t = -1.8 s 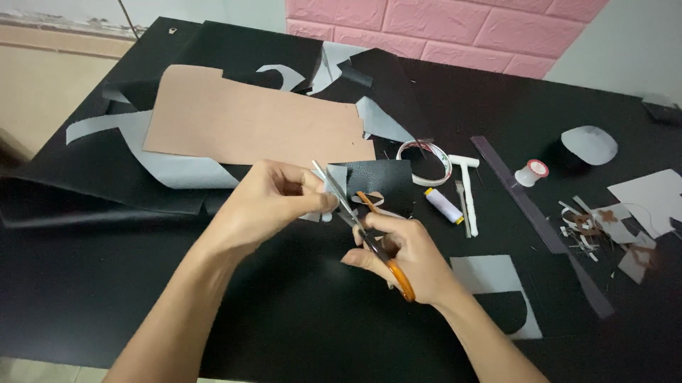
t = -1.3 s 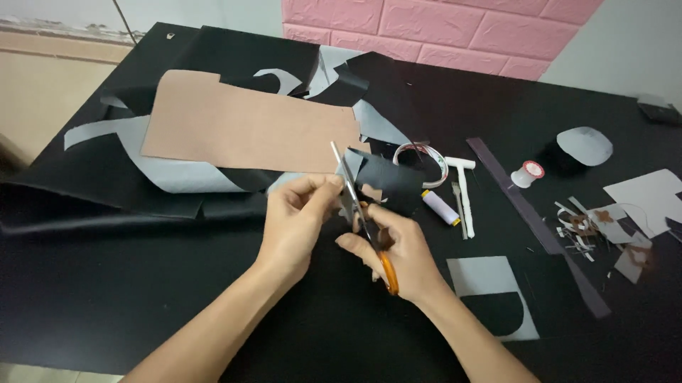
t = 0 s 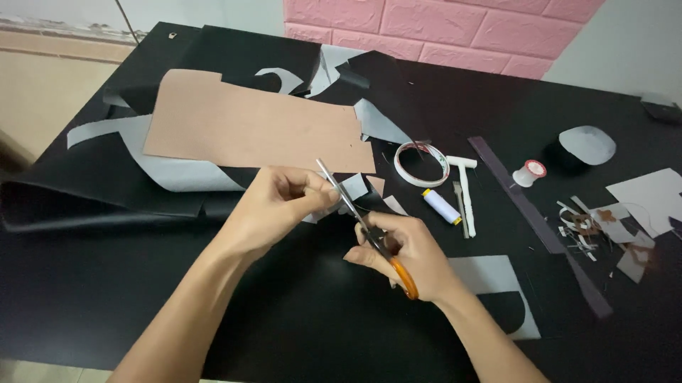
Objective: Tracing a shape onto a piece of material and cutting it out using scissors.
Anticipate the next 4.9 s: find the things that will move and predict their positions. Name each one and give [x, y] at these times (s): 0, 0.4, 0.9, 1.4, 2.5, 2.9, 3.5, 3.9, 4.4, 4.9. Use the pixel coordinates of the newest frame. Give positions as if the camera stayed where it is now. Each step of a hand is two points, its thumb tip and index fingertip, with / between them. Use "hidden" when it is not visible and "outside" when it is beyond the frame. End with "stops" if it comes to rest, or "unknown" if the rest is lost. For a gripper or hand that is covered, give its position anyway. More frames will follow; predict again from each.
orange-handled scissors: [367, 229] [363, 233] [364, 235] [358, 243] [373, 232] [367, 252] [354, 272] stops
black and gray sheet with flower-shaped holes: [364, 198] [357, 201] [358, 204] [348, 210] [385, 213] stops
small black flower-shaped cutout: [335, 202] [328, 202] [328, 205] [320, 210] [320, 168] [311, 176] [325, 191] [321, 176] [421, 176] [422, 174]
left hand: [342, 196]/[343, 205] [339, 205]/[339, 212] [337, 210]/[341, 206] [318, 219]/[330, 212] [318, 173]/[315, 163] [309, 183]/[307, 167] [325, 199]/[327, 187] [322, 183]/[315, 168] [400, 173]/[425, 156] [415, 193]/[426, 184]
right hand: [339, 250]/[356, 253] [338, 256]/[353, 252] [341, 259]/[349, 253] [333, 265]/[348, 259] [356, 275]/[377, 239] [362, 297]/[368, 247] [374, 286]/[360, 262] [390, 209]/[387, 206] [425, 179]/[418, 166] [428, 183]/[412, 167]

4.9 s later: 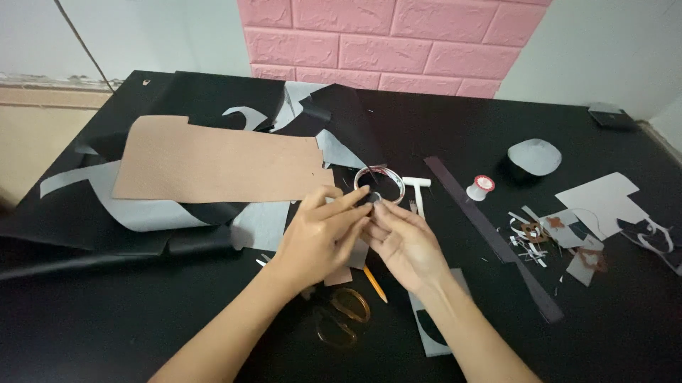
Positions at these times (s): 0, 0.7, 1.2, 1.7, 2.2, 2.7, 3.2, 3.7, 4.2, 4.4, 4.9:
small black flower-shaped cutout: [371, 200] [359, 214] [365, 216] [364, 219] [366, 214] [366, 207] [371, 212] [370, 210] [370, 212] stops
left hand: [361, 219]/[371, 209] [361, 209]/[360, 203] [363, 214]/[361, 202] [365, 216]/[363, 203] [357, 201]/[373, 209] [367, 219]/[359, 187] [364, 215]/[362, 201] [366, 220]/[364, 199] [364, 216]/[366, 201] [361, 211]/[366, 201] [363, 216]/[362, 209]
right hand: [378, 207]/[366, 193] [366, 217]/[366, 206] [377, 219]/[368, 200] [377, 217]/[372, 204] [378, 214]/[373, 205] [393, 200]/[371, 190] [375, 215]/[371, 204] [375, 215]/[373, 203] [375, 215]/[372, 203] [376, 216]/[373, 202] [373, 219]/[370, 211]

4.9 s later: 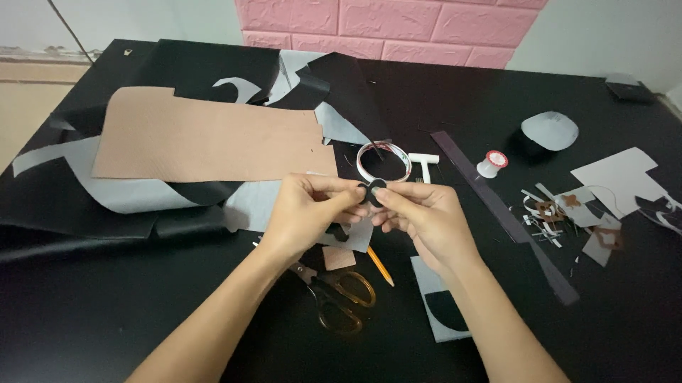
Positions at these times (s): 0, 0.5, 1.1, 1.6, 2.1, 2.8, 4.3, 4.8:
small black flower-shaped cutout: [373, 193] [372, 191] [372, 192] [372, 193] [372, 192] [365, 191] [358, 212] [358, 197]
left hand: [368, 193]/[366, 186] [363, 191]/[363, 187] [363, 187]/[366, 185] [366, 201]/[366, 187] [366, 200]/[367, 185] [363, 192]/[363, 186] [348, 209]/[359, 208] [341, 199]/[354, 182]
right hand: [379, 197]/[374, 188] [377, 196]/[373, 186] [378, 198]/[374, 185] [376, 199]/[373, 187] [378, 197]/[374, 189] [374, 200]/[367, 193] [384, 211]/[363, 213] [372, 200]/[362, 189]

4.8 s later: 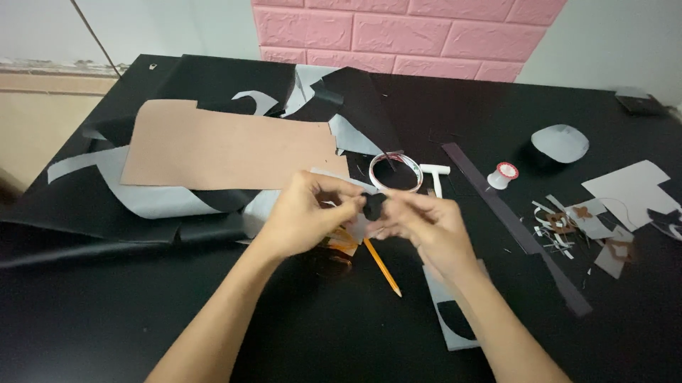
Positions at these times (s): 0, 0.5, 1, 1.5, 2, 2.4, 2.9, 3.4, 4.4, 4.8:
small black flower-shaped cutout: [373, 205] [383, 204] [381, 206] [384, 208] [380, 199] [393, 205] [388, 200] [386, 199] [388, 204] [392, 202]
left hand: [357, 207]/[369, 191] [366, 196]/[370, 187] [365, 205]/[368, 196] [371, 199]/[378, 195] [371, 191]/[374, 185] [373, 215]/[390, 203] [378, 210]/[391, 190] [382, 199]/[384, 190] [382, 210]/[381, 199] [386, 213]/[383, 178]
right hand: [386, 208]/[377, 197] [384, 209]/[379, 206] [380, 213]/[376, 210] [382, 213]/[379, 208] [382, 213]/[377, 200] [398, 203]/[396, 179] [397, 206]/[403, 172] [394, 206]/[401, 174] [390, 213]/[391, 192] [396, 205]/[395, 185]

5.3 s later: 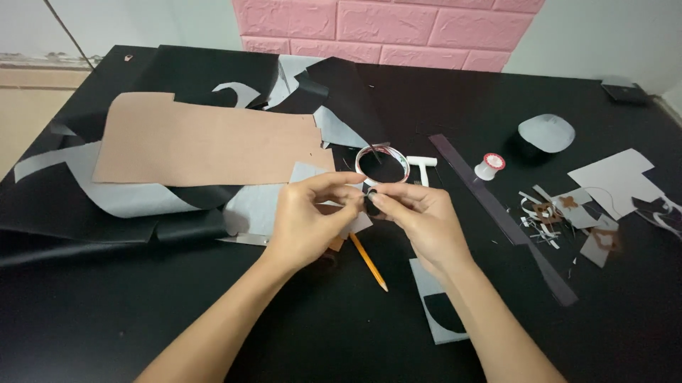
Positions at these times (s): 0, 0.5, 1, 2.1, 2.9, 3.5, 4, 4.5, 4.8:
left hand: [360, 204]/[366, 177] [362, 202]/[368, 185] [364, 196]/[368, 189] [358, 192]/[361, 185] [356, 194]/[361, 187] [357, 196]/[360, 188] [361, 207]/[362, 198] [363, 211]/[368, 197] [367, 201]/[368, 192]

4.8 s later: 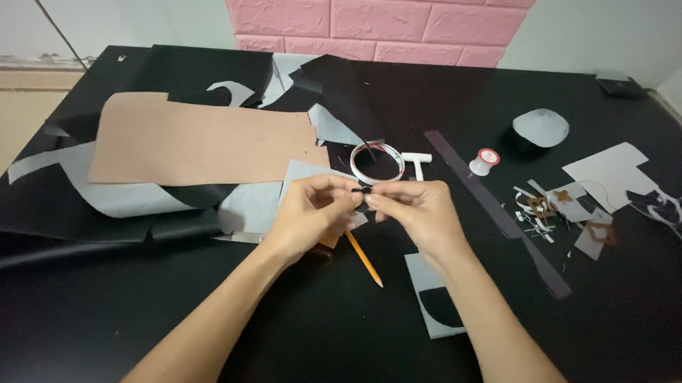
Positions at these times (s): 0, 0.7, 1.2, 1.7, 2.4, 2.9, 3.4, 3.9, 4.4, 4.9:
small black flower-shaped cutout: [362, 197] [388, 243] [389, 250] [385, 258] [385, 258] [385, 258] [385, 258] [385, 258] [385, 258] hidden
white thread spool with yellow core: hidden [400, 203] [392, 180] [370, 185] [384, 192] [440, 184] [390, 219] [390, 219] [390, 219] hidden
left hand: [362, 198]/[363, 189] [385, 245]/[390, 241] [391, 258]/[390, 234] [376, 193]/[365, 182] [349, 180]/[355, 190] [329, 167]/[336, 180] [347, 178]/[346, 188] [362, 188]/[361, 194] [390, 190]/[394, 187] [397, 204]/[395, 199]
right hand: [368, 200]/[367, 187] [409, 206]/[411, 197] [392, 196]/[386, 189] [369, 207]/[371, 189] [393, 188]/[366, 181] [416, 183]/[439, 167] [377, 206]/[377, 188] [370, 199]/[359, 187] [417, 166]/[419, 179] [428, 166]/[425, 175]

